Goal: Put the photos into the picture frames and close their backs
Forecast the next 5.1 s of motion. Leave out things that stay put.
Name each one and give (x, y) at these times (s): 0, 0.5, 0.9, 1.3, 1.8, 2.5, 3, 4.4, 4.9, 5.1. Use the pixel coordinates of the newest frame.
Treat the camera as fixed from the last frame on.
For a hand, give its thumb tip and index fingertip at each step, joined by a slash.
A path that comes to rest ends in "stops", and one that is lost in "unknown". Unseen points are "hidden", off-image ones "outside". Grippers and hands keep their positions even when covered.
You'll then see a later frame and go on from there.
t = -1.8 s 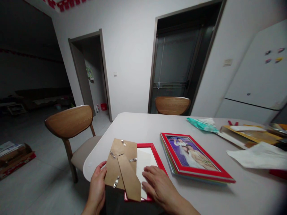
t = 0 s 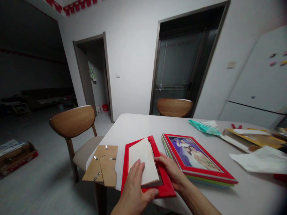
brown backing board with stand: (103, 165) (103, 165) (103, 165) (103, 165) (103, 165) (103, 165) (103, 165) (145, 167) (143, 165) (140, 163)
red picture frame: (144, 167) (146, 170) (147, 174) (147, 172) (147, 172) (147, 172) (147, 172) (147, 172) (144, 170) (144, 170)
wedding photo with white back: (143, 162) (119, 164) (129, 170) (130, 169) (119, 152) (149, 169) (145, 167) hidden hidden hidden
left hand: (152, 190)/(144, 164) (112, 172)/(108, 159) (117, 179)/(115, 168) (118, 193)/(127, 174) (113, 165)/(114, 156) (136, 188)/(136, 171) (138, 186)/(143, 179) (140, 190)/(143, 178) (145, 207)/(143, 181) (143, 207)/(141, 187)
right hand: (154, 158)/(150, 152) (160, 164)/(157, 152) (161, 170)/(157, 162) (143, 168)/(141, 156) (135, 158)/(134, 153) (157, 160)/(151, 152) (152, 160)/(152, 149) (161, 181)/(155, 173) (155, 179)/(151, 174) (157, 167)/(152, 165)

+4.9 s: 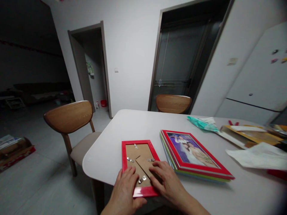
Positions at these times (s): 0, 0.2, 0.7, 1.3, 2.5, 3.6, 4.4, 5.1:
brown backing board with stand: (141, 164) (138, 162) (138, 162) (138, 162) (138, 162) (138, 162) (138, 162) (147, 161)
red picture frame: (142, 167) (141, 167) (142, 166) (141, 166) (139, 167) (139, 168) (137, 166) (147, 163)
left hand: (142, 203)/(140, 177) (140, 203)/(139, 183) (140, 202)/(139, 187) (138, 199)/(136, 181) (137, 205)/(136, 188) (137, 209)/(136, 179) (133, 201)/(132, 184) (134, 190)/(135, 183)
right hand: (153, 175)/(149, 170) (154, 163)/(150, 161) (155, 163)/(151, 163) (144, 188)/(140, 186) (130, 165)/(128, 163) (137, 142)/(137, 145) (145, 186)/(140, 191) (164, 160)/(160, 154)

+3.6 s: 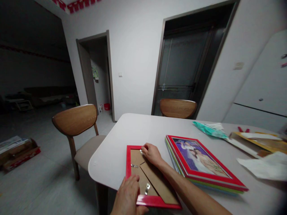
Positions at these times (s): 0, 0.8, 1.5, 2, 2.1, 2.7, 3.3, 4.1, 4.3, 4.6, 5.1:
brown backing board with stand: (145, 173) (145, 173) (156, 166) (175, 155) (184, 152) hidden hidden hidden hidden hidden hidden
red picture frame: (146, 173) (145, 172) (159, 168) (192, 157) (206, 159) (243, 153) (201, 147) (155, 131) stops
wedding photo with white back: hidden hidden hidden hidden hidden (237, 151) (198, 145) (153, 130) stops
stack of colorful framed photos: (200, 162) (200, 162) (200, 162) (200, 162) (200, 162) (200, 162) (184, 168) (147, 135) stops
left hand: outside/(142, 185) (139, 208)/(138, 190) (141, 197)/(141, 189) unknown
right hand: (143, 146)/(142, 150) (152, 193)/(146, 198) (171, 166)/(166, 160) (160, 166)/(150, 166) (163, 165)/(155, 162) (225, 152)/(218, 144) (200, 155)/(196, 148) (164, 133)/(167, 126) (165, 131)/(170, 114) (161, 136)/(161, 120) (161, 125)/(159, 143)

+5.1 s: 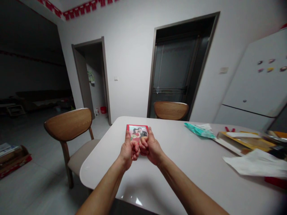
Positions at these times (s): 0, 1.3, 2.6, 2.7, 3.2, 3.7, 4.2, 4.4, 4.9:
brown backing board with stand: hidden (147, 180) (136, 183) (136, 183) (136, 183) (136, 183) (136, 183) (136, 183) (137, 173)
red picture frame: (137, 135) (148, 184) (141, 182) (140, 182) (141, 182) (142, 183) (141, 184) (143, 184) (143, 175)
left hand: (127, 131)/(136, 149) (166, 211)/(171, 209) (125, 181)/(125, 166) (124, 182)/(125, 165) (124, 183)/(125, 167) (124, 183)/(125, 167) (124, 184)/(125, 168) (126, 184)/(126, 167) (128, 175)/(128, 160)
right hand: (149, 128)/(148, 146) (163, 172)/(159, 157) (127, 171)/(129, 174) (128, 170)/(129, 173) (138, 160)/(138, 162) (139, 179)/(134, 173) (142, 197)/(137, 191) (145, 189)/(141, 178) (145, 177)/(141, 167)

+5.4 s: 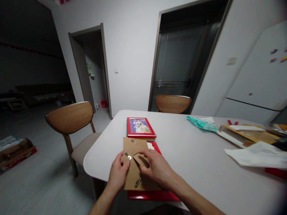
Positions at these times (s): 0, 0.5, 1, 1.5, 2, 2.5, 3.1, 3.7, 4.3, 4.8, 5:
brown backing board with stand: (137, 164) (129, 168) (112, 167) (107, 163) stops
wedding photo with white back: (151, 147) (151, 147) (151, 147) (152, 165) (130, 161) (131, 168) (132, 167) (133, 167) (132, 167) (128, 146) (139, 154)
left hand: (129, 160)/(127, 152) (120, 158)/(122, 159) (102, 159)/(100, 153) (155, 191)/(149, 164) (125, 171)/(123, 155) (117, 181)/(114, 169) (124, 191)/(128, 175) (125, 190)/(133, 174) (125, 186)/(134, 172) (118, 160)/(120, 151) (129, 161)/(131, 158)
right hand: (143, 165)/(138, 155) (148, 164)/(144, 159) (161, 161)/(158, 152) (164, 156)/(164, 144) (164, 156)/(163, 146) (167, 159)/(165, 152) (169, 159)/(166, 156) (168, 160)/(165, 156) (168, 161)/(165, 156) (160, 162)/(155, 157) (152, 161)/(146, 160)

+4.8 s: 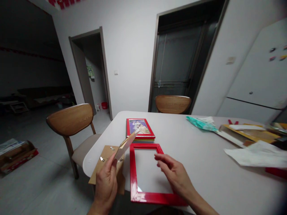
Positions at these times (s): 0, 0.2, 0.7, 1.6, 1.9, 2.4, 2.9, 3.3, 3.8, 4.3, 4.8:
brown backing board with stand: (106, 160) (106, 160) (106, 160) (106, 160) (106, 160) (108, 164) (134, 163) (145, 163) (143, 161) stops
red picture frame: (152, 172) (152, 172) (152, 172) (152, 172) (152, 172) (152, 172) (152, 172) (152, 172) (143, 164) (144, 163) (143, 161)
wedding photo with white back: (126, 146) (136, 155) (157, 169) (146, 165) (146, 165) (146, 165) (146, 165) hidden hidden hidden hidden
left hand: (116, 161)/(118, 152) (126, 162)/(129, 158) (140, 188)/(139, 170) (147, 191)/(148, 181) (145, 204)/(143, 176) (100, 184)/(102, 170) (132, 187)/(131, 169) (144, 185)/(143, 172) (143, 198)/(141, 179) (141, 197)/(140, 182) (141, 196)/(139, 186)
right hand: (157, 162)/(153, 157) (150, 162)/(144, 161) (164, 154)/(157, 153) (157, 168)/(153, 161) (153, 170)/(150, 165) (110, 189)/(114, 174) (154, 184)/(144, 169) (161, 182)/(153, 170) (158, 167)/(152, 162) (157, 163)/(154, 164) (151, 185)/(143, 183)

